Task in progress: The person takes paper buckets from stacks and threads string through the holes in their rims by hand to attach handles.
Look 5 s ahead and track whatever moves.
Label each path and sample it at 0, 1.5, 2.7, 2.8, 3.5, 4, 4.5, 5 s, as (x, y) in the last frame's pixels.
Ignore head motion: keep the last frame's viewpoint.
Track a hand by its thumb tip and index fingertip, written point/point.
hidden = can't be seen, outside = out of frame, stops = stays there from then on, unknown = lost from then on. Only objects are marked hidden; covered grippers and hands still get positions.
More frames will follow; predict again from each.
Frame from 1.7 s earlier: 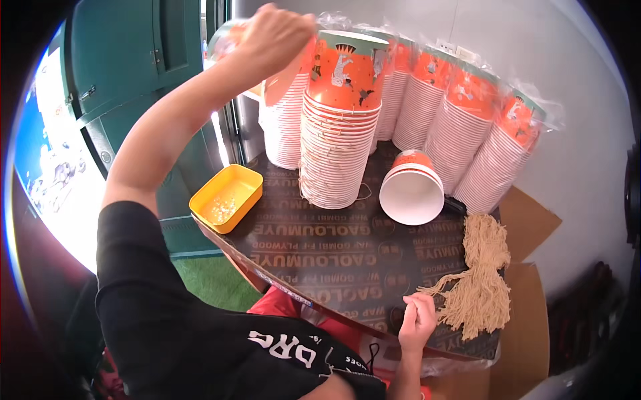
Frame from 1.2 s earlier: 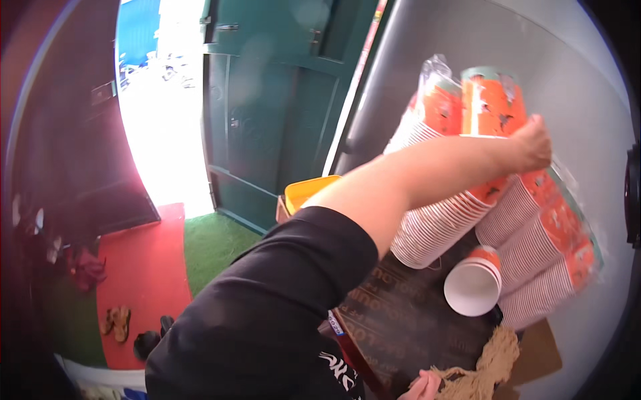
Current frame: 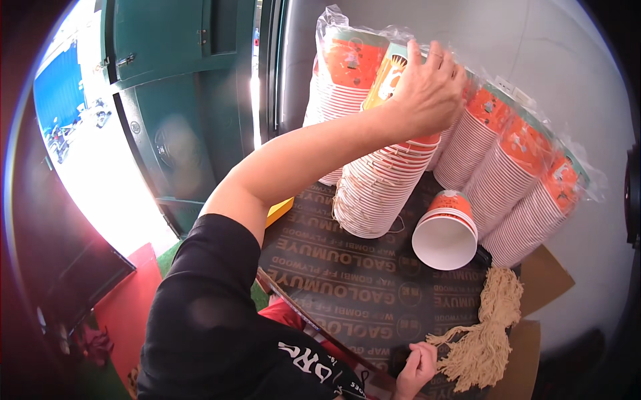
orange Halloween paper bucket: (409, 88) (397, 144) stops
orange Halloween paper bucket: (445, 239) (443, 240) (406, 274) (405, 274) (392, 274) (404, 281) (412, 265) (378, 258)
left hand: (462, 95)/(457, 70) (414, 226)/(411, 223) (371, 250)/(392, 243) (370, 251)/(391, 242) (358, 302)/(351, 296) (361, 323)/(356, 313) (356, 319)/(359, 313) (336, 286)/(345, 277)
right hand: (418, 351)/(415, 347) (461, 261)/(466, 260) (448, 301)/(431, 295) (447, 301)/(430, 295) (426, 298)/(435, 285) (380, 307)/(391, 303) (382, 286)/(395, 284) (386, 297)/(385, 297)

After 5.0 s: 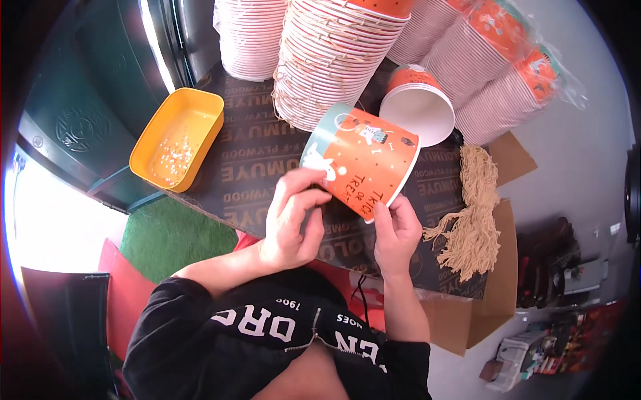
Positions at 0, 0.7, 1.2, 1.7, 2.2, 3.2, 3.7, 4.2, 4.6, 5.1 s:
orange Halloween paper bucket: (362, 160) (354, 171) (346, 181) (350, 186) (343, 175) (379, 179) (378, 168) (345, 165) stops
piece of tan twine: hidden hidden hidden hidden hidden hidden hidden hidden (442, 238) (408, 248)
left hand: (314, 207)/(325, 196) (317, 191)/(338, 163) (301, 226)/(321, 203) (297, 230)/(316, 220) (324, 216)/(341, 211) (334, 216)/(340, 211) (211, 151)/(209, 145) (150, 127)/(148, 131) (152, 121)/(157, 104) (197, 135)/(211, 119)
right hand: (376, 202)/(374, 202) (396, 218)/(377, 215) (395, 224)/(377, 215) (395, 219)/(378, 205) (375, 218)/(374, 202) (342, 229)/(351, 223) (387, 225)/(389, 215) (399, 239)/(407, 230) (438, 249)/(442, 248) (364, 273)/(367, 270)

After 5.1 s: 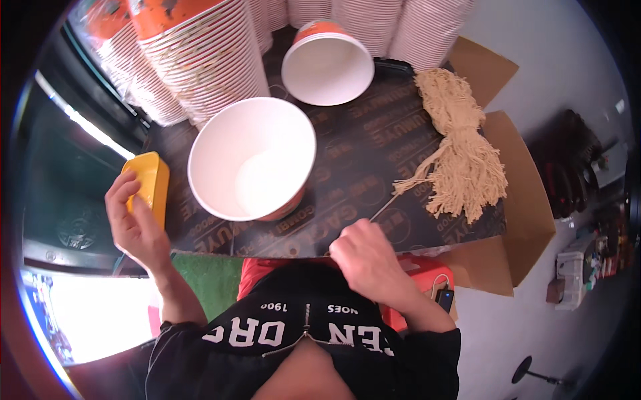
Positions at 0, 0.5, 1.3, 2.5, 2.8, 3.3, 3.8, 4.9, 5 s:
orange Halloween paper bucket: (253, 162) (253, 162) (253, 162) (266, 165) (266, 165) (267, 163) (266, 164) (259, 158) (259, 158)
piece of tan twine: (381, 211) (352, 216) (344, 224) (366, 210) (369, 208) (371, 205) (370, 208) (335, 194) (334, 187)
left hand: (135, 198)/(136, 182) (242, 246)/(246, 234) (292, 249)/(291, 239) (266, 220)/(261, 210) (255, 210)/(250, 198) (260, 196)/(265, 184) (294, 205)/(307, 195) (300, 192)/(301, 192) (301, 194)/(303, 191)
right hand: (342, 255)/(343, 251) (306, 231)/(297, 222) (294, 239)/(291, 214) (320, 218)/(320, 222) (318, 213)/(318, 218) (313, 208)/(317, 214) (307, 205)/(310, 208) (338, 192)/(333, 186) (342, 192)/(334, 189)

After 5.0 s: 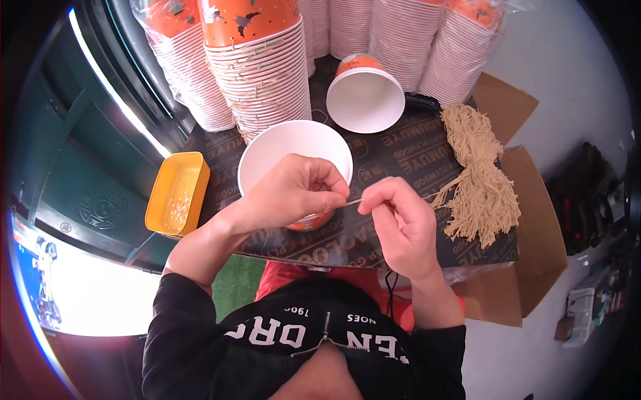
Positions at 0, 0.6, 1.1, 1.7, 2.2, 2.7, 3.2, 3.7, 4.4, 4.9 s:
piece of tan twine: (369, 199) (367, 181) (364, 183) (357, 180) (356, 180) (355, 180) (358, 178) (363, 187) (363, 197) (363, 193)
left hand: (339, 203)/(341, 201) (344, 196)/(341, 193) (345, 193)/(338, 190) (341, 196)/(336, 191) (332, 182)/(334, 174) (335, 182)/(334, 176) (342, 180)/(337, 176) (330, 167)/(328, 170) (337, 202)/(341, 197) (343, 192)/(344, 186)
right hand: (375, 204)/(369, 200) (358, 198)/(357, 185) (357, 196)/(360, 189) (356, 186)/(354, 177) (354, 184)/(352, 176) (354, 181)/(342, 186) (357, 186)/(355, 187) (358, 207)/(360, 200) (357, 190)/(362, 190) (356, 194)/(358, 191)

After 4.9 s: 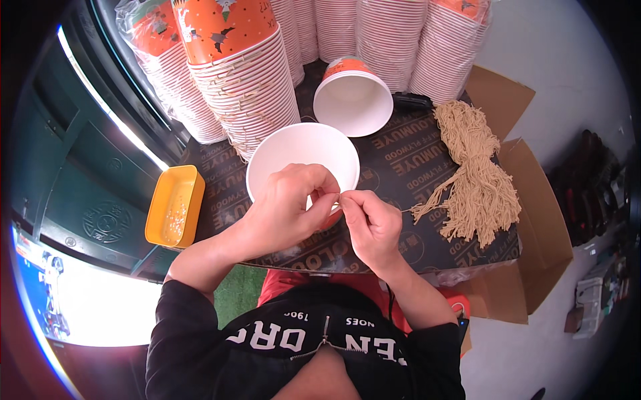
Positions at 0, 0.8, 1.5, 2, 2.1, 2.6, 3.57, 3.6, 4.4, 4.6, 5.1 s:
piece of tan twine: (349, 200) (351, 199) (376, 219) (377, 217) (379, 215) (395, 183) (338, 185) (336, 186) (312, 183) (312, 164) (307, 161)
left hand: (328, 200)/(328, 194) (329, 205)/(334, 199) (319, 206)/(324, 206) (302, 196)/(312, 199) (277, 176)/(296, 173) (258, 197)/(263, 190) (351, 258)/(340, 234) (352, 257)/(342, 236) (307, 251)/(304, 248) (306, 245)/(303, 242) (307, 219)/(302, 213)
right hand: (342, 201)/(343, 198) (346, 196)/(339, 198) (388, 225)/(393, 221) (393, 225)/(393, 222) (396, 222)/(397, 220) (430, 224)/(423, 232) (385, 202)/(370, 216) (385, 204)/(370, 218) (343, 234)/(332, 230) (332, 201)/(318, 193) (324, 208)/(313, 202)

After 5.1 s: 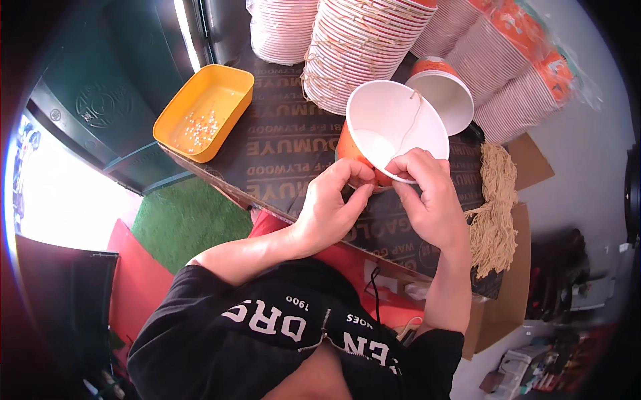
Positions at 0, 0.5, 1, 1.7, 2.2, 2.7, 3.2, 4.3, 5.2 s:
orange Halloween paper bucket: (393, 136) (393, 137) (397, 138) (401, 142) stops
piece of tan twine: (407, 135) (405, 133) (412, 137) (411, 153) (425, 160) (402, 160) (413, 159) (412, 153) (402, 158)
left hand: (368, 188)/(366, 179) (373, 178)/(372, 172) (368, 170)/(365, 169) (194, 103)/(191, 99) (342, 144)/(367, 131) (367, 181)/(380, 175) (392, 212)/(403, 206) (393, 202)/(405, 194) (397, 159)/(395, 160)
right hand: (397, 186)/(395, 176) (396, 184)/(392, 171) (389, 179)/(387, 167) (463, 197)/(455, 178) (447, 206)/(454, 172) (416, 206)/(418, 202) (406, 212)/(411, 209) (401, 207)/(411, 207) (400, 198)/(407, 198)

